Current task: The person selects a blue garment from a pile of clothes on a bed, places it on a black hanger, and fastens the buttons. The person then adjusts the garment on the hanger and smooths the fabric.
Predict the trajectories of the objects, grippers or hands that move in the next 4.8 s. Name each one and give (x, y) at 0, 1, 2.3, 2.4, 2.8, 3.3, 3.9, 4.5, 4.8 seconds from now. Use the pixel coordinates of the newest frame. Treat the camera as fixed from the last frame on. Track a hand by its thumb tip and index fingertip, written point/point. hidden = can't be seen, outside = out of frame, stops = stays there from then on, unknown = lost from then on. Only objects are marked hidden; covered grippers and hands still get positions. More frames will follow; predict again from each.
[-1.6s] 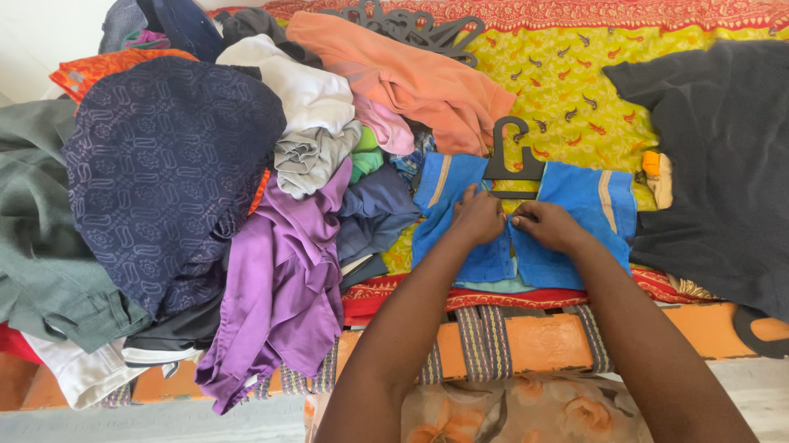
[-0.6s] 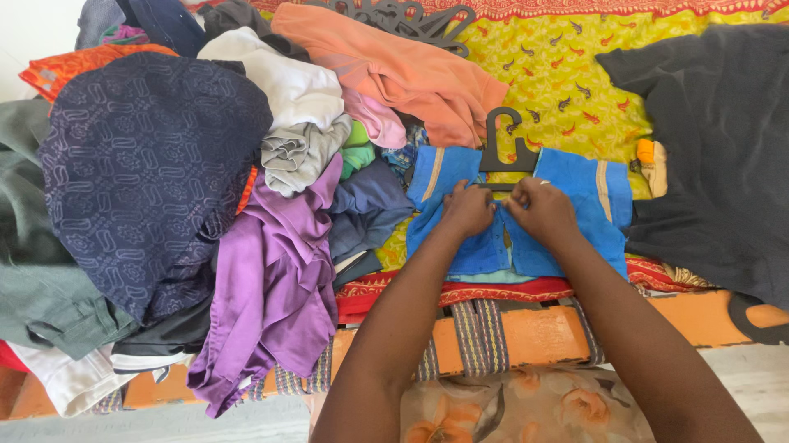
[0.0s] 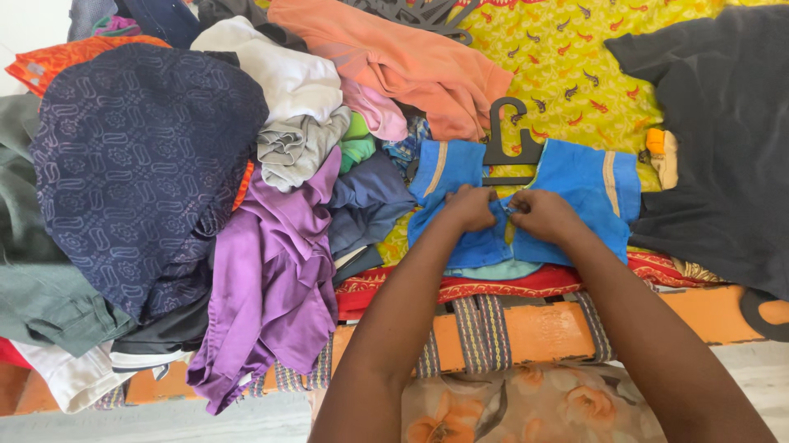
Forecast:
left hand: (492, 222)/(494, 200) (498, 202)/(497, 165) (499, 190)/(496, 182) (500, 189)/(495, 178) (498, 213)/(494, 201) (500, 198)/(488, 204) (501, 199)/(493, 199) (500, 199)/(489, 203) (503, 204)/(495, 198)
right hand: (513, 219)/(513, 208) (505, 205)/(511, 198) (501, 219)/(518, 210) (505, 216)/(516, 206) (513, 201)/(517, 192) (510, 202)/(512, 193) (512, 195)/(519, 187) (513, 198)/(517, 194) (512, 200)/(515, 196)

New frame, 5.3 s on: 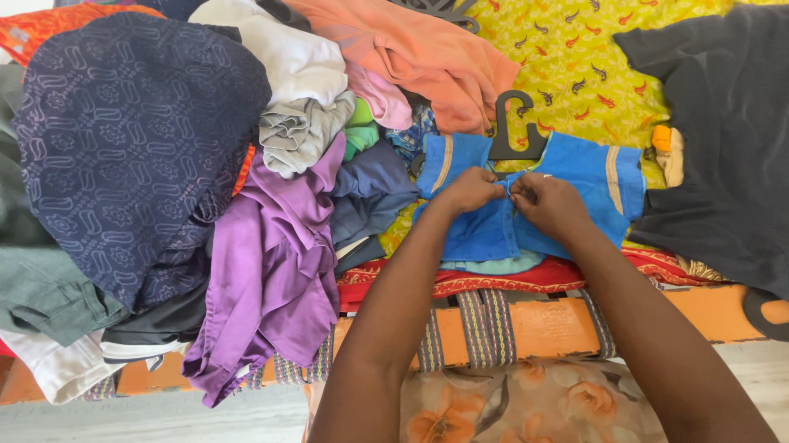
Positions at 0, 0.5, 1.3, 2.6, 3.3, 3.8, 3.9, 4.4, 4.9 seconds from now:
left hand: (502, 194)/(493, 197) (501, 193)/(490, 195) (511, 181)/(506, 168) (516, 179)/(514, 167) (514, 181)/(512, 172) (514, 181)/(511, 174) (510, 181)/(505, 172) (498, 220)/(492, 207) (498, 198)/(501, 160)
right hand: (513, 201)/(518, 193) (513, 202)/(518, 195) (521, 188)/(529, 181) (523, 180)/(527, 175) (522, 182)/(527, 178) (522, 180)/(529, 173) (520, 180)/(530, 169) (503, 234)/(524, 215) (515, 206)/(517, 201)

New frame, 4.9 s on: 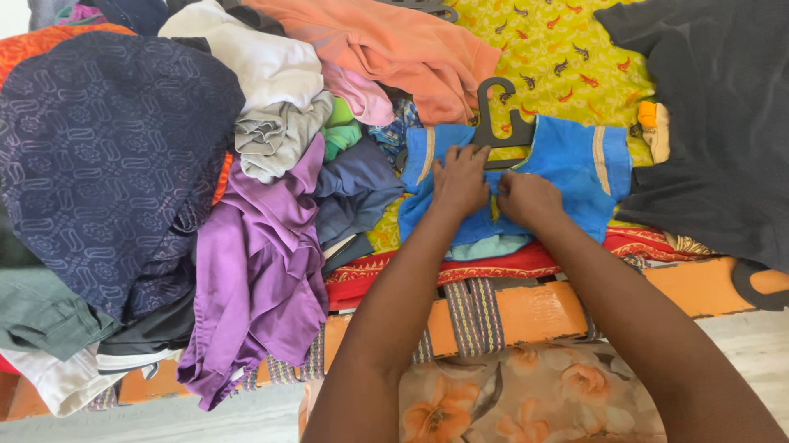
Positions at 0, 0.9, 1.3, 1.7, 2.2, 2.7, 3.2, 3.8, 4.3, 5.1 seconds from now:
left hand: (484, 187)/(485, 149) (482, 178)/(473, 161) (476, 171)/(466, 134) (475, 171)/(468, 134) (473, 165)/(473, 147) (499, 187)/(492, 161) (487, 175)/(491, 164) (494, 183)/(498, 173) (495, 179)/(492, 172) (463, 181)/(459, 160)
right hand: (502, 194)/(504, 189) (491, 180)/(493, 176) (486, 181)/(490, 178) (487, 184)/(490, 181) (488, 188)/(486, 174) (505, 175)/(503, 169) (502, 172)/(506, 168) (503, 178)/(509, 173) (502, 177)/(508, 171) (503, 214)/(510, 179)

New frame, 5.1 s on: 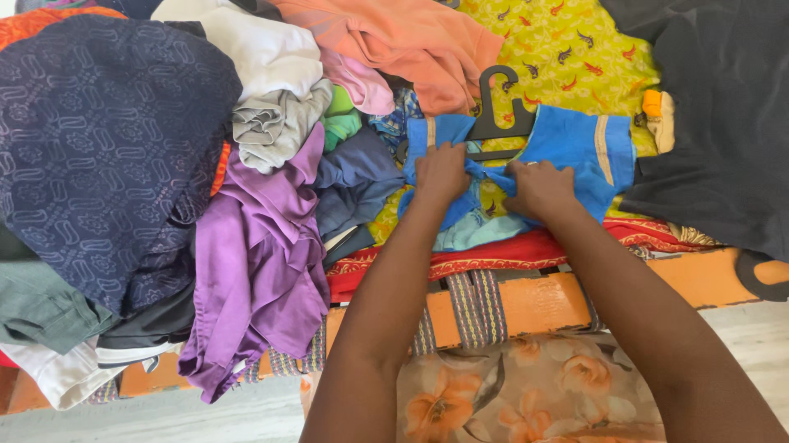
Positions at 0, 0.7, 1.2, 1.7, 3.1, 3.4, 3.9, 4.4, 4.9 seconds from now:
left hand: (464, 173)/(461, 152) (466, 190)/(468, 182) (483, 201)/(460, 182) (478, 196)/(474, 191) (484, 196)/(476, 197) (486, 196)/(474, 201) (486, 195)/(477, 201) (487, 197)/(473, 195) (481, 188)/(475, 186)
right hand: (505, 207)/(512, 171) (512, 208)/(518, 188) (498, 208)/(513, 203) (482, 230)/(509, 216) (502, 198)/(501, 195) (499, 198)/(501, 195) (498, 198)/(499, 195) (500, 198)/(500, 194) (507, 195)/(508, 188)

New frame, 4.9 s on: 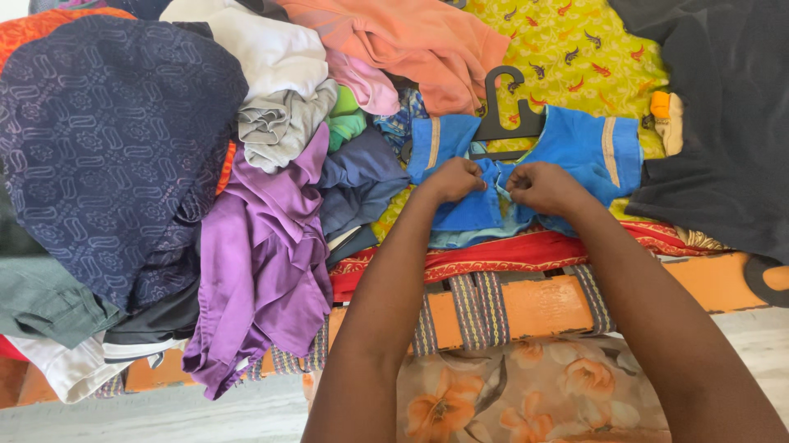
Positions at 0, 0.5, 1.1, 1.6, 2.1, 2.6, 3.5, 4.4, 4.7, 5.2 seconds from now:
left hand: (486, 188)/(480, 186) (468, 160)/(459, 150) (467, 193)/(469, 180) (503, 154)/(511, 146) (493, 133)/(492, 157) (495, 145)/(493, 146) (496, 151)/(486, 150) (494, 153)/(491, 154) (491, 154)/(484, 149) (492, 146)/(491, 152)
right hand: (512, 195)/(514, 188) (515, 207)/(509, 193) (512, 186)/(513, 164) (502, 176)/(503, 154) (506, 171)/(503, 151) (505, 166)/(510, 161) (509, 164)/(509, 154) (504, 165)/(511, 159) (501, 171)/(505, 163) (519, 152)/(528, 144)

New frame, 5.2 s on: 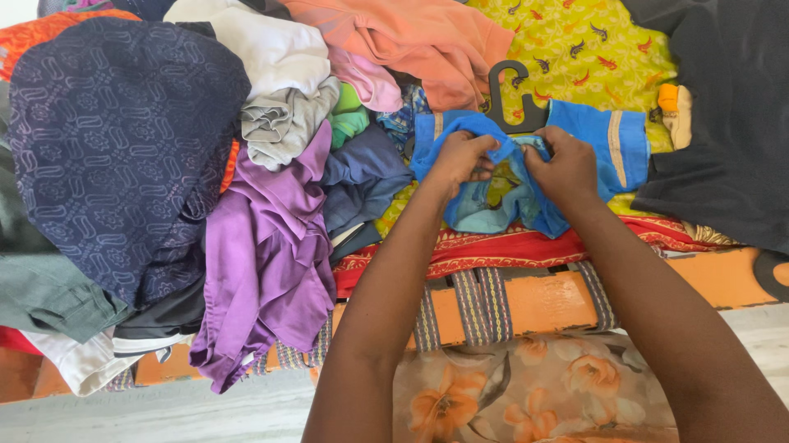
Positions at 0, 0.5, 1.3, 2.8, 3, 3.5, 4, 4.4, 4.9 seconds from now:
blue blouse with gold trim: (526, 164) (523, 162) (525, 162) (529, 161) (523, 178) (527, 173) (532, 151) (534, 174) (526, 181)
left hand: (496, 143)/(496, 148) (503, 140)/(496, 146) (505, 134)/(501, 144) (507, 128)/(485, 105) (493, 208)/(472, 169) (457, 177)/(451, 153) (459, 132)/(453, 121) (469, 118)/(477, 152) (444, 155)/(428, 134)
right hand: (524, 148)/(534, 140) (511, 157)/(515, 149) (515, 153)/(516, 147) (551, 165)/(541, 165) (534, 183)/(540, 192) (518, 227)/(519, 210) (606, 135)/(591, 125) (585, 147)/(575, 156) (541, 181)/(548, 190)

